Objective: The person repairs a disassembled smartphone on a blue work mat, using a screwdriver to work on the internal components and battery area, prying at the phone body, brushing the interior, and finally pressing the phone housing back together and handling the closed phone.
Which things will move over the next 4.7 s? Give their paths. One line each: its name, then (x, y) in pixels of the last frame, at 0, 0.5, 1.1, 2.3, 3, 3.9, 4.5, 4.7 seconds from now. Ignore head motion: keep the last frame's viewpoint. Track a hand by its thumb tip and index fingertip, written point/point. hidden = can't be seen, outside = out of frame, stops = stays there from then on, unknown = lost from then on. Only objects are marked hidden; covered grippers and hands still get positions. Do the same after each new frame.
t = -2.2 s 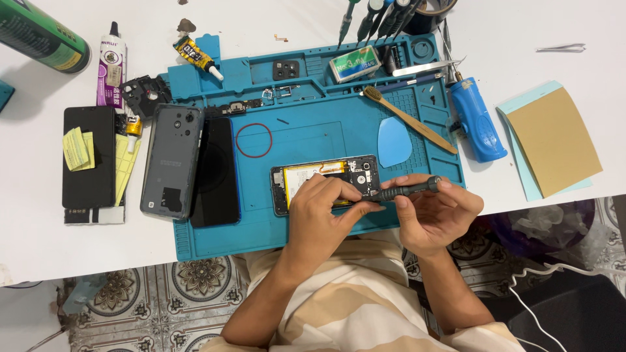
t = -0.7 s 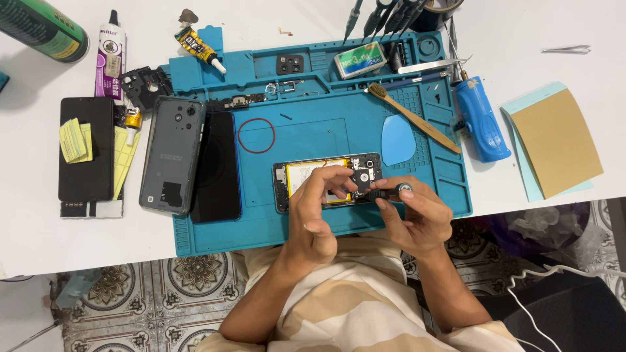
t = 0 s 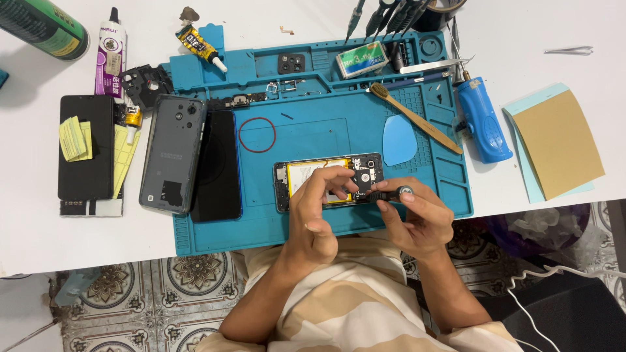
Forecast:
dark gray precision screwdriver: (387, 196) (375, 196) (363, 188) (366, 187) (366, 186) (365, 183) (362, 179) (360, 179)
left hand: (314, 226)/(346, 171) (320, 219)/(347, 170) (318, 204)/(349, 164) (318, 196)/(350, 163) (320, 196)/(352, 163) (322, 190)/(350, 161) (311, 158)/(325, 149) (312, 121)/(304, 112)
right hand: (378, 200)/(406, 191) (375, 201)/(390, 194) (354, 192)/(374, 178) (362, 193)/(381, 184) (360, 191)/(382, 182) (358, 187)/(375, 179) (354, 182)/(375, 172) (354, 185)/(371, 173)

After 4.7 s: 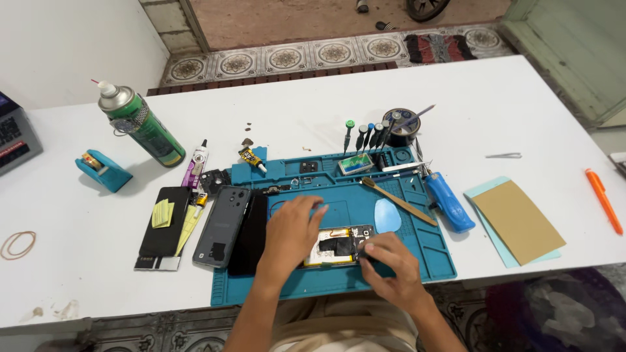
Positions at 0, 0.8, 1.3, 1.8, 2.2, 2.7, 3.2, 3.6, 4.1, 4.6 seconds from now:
dark gray precision screwdriver: (363, 252) (364, 254) (363, 254) (377, 264) (374, 243) (353, 250) (346, 255) stops
left hand: (324, 209)/(319, 203) (338, 208)/(332, 210) (335, 207)/(323, 211) (331, 222)/(334, 232) (335, 237)/(340, 245) (316, 234)/(326, 242) stops
right hand: (360, 261)/(370, 244) (356, 263)/(365, 244) (353, 269)/(364, 244) (365, 262)/(372, 244) (376, 253)/(392, 240) (363, 263)/(370, 262) (358, 267)/(364, 264) stops

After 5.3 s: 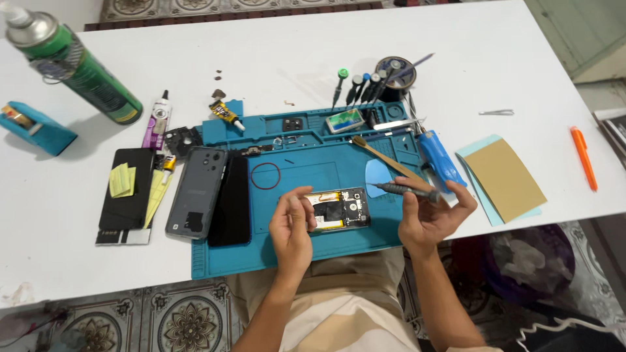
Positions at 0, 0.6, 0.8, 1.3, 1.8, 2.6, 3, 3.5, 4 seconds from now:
dark gray precision screwdriver: (405, 190) (375, 196) (369, 197) (366, 196) (357, 202) (355, 201) (360, 200) (360, 199) (355, 195)
left hand: (295, 199)/(311, 192) (296, 201)/(316, 198) (295, 202)/(319, 199) (296, 202)/(319, 200) (270, 205)/(288, 200) (229, 227)/(246, 233) (226, 228)/(244, 233) (238, 221)/(255, 228) (317, 197)/(323, 171)
right hand: (407, 193)/(442, 184) (377, 195)/(393, 184) (373, 197)/(389, 186) (368, 198)/(385, 188) (358, 207)/(371, 196) (355, 210)/(366, 192) (356, 204)/(368, 188) (356, 206)/(369, 191) (355, 202)/(363, 184)

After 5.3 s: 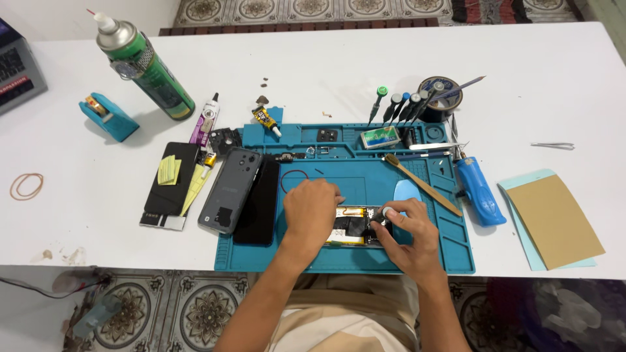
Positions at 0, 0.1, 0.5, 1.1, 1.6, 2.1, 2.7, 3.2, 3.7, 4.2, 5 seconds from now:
dark gray precision screwdriver: (379, 217) (377, 216) (377, 216) (377, 213) (375, 214) (374, 217) (380, 211) (381, 211) (382, 211) (390, 214) (392, 217)
left hand: (341, 200)/(334, 200) (339, 198)/(331, 200) (340, 199)/(332, 201) (327, 198)/(331, 196) (320, 204)/(323, 197) (337, 224)/(332, 221) (352, 212)/(349, 207) (352, 216)/(350, 213) (358, 217)/(355, 212) (340, 210)/(343, 199) (364, 226)/(361, 221)
right hand: (373, 223)/(388, 209) (373, 222)/(387, 209) (374, 222)/(385, 207) (372, 221)/(385, 205) (371, 221)/(384, 206) (370, 225)/(383, 208) (377, 220)/(390, 203) (378, 221)/(392, 203) (380, 219)/(395, 202) (393, 223)/(419, 209) (394, 224)/(421, 210)

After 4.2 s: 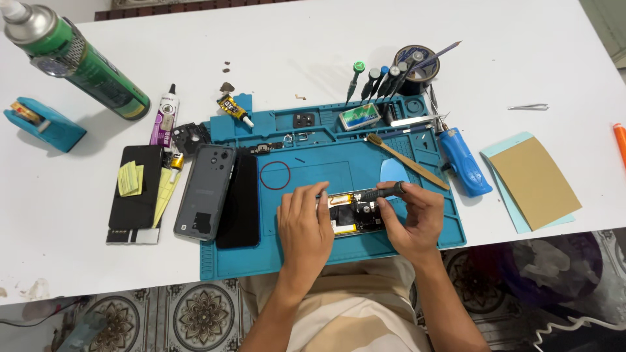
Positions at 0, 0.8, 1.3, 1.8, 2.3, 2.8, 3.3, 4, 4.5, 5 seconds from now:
opened smartphone with exposed battery: (338, 214) (338, 214) (338, 214) (338, 214) (338, 214) (338, 214) (339, 215) (322, 190) (311, 200) (292, 183)
dark gray precision screwdriver: (377, 194) (379, 196) (378, 197) (376, 198) (374, 199) (369, 200) (399, 190) (425, 187) stops
left hand: (326, 196)/(327, 185) (352, 209)/(348, 205) (353, 211)/(349, 205) (352, 210)/(349, 205) (352, 211)/(349, 205) (351, 213)/(349, 207) (353, 238)/(329, 185) (335, 188)/(320, 176) (333, 196)/(323, 186) (287, 193)/(289, 168)
right hand: (381, 202)/(406, 186) (381, 203)/(407, 186) (380, 204)/(405, 186) (380, 204)/(405, 188) (381, 206)/(405, 189) (369, 210)/(392, 191) (392, 199)/(430, 183) (418, 191)/(459, 184) stops

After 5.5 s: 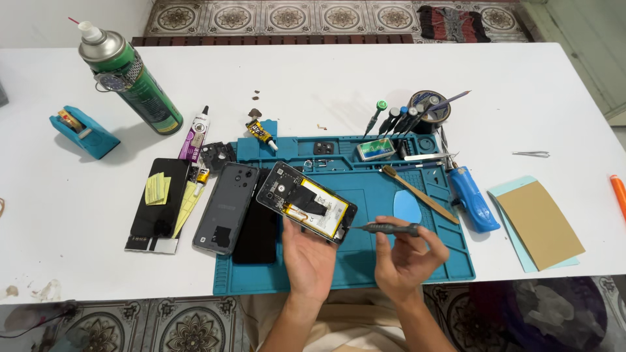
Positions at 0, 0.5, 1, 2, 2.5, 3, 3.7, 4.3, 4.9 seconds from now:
dark gray precision screwdriver: (386, 228) (380, 231) (375, 233) (365, 232) (362, 230) (356, 227) stops
left hand: (283, 222)/(303, 198) (273, 224)/(302, 201) (271, 225)/(300, 200) (274, 225)/(296, 199) (278, 221)/(298, 196) (282, 220)/(300, 197) (298, 217)/(307, 196) stops
right hand: (380, 233)/(418, 228) (371, 237)/(406, 233) (365, 239)/(397, 232) (358, 236)/(383, 228) (357, 237)/(378, 228) (355, 234)/(371, 222) stops

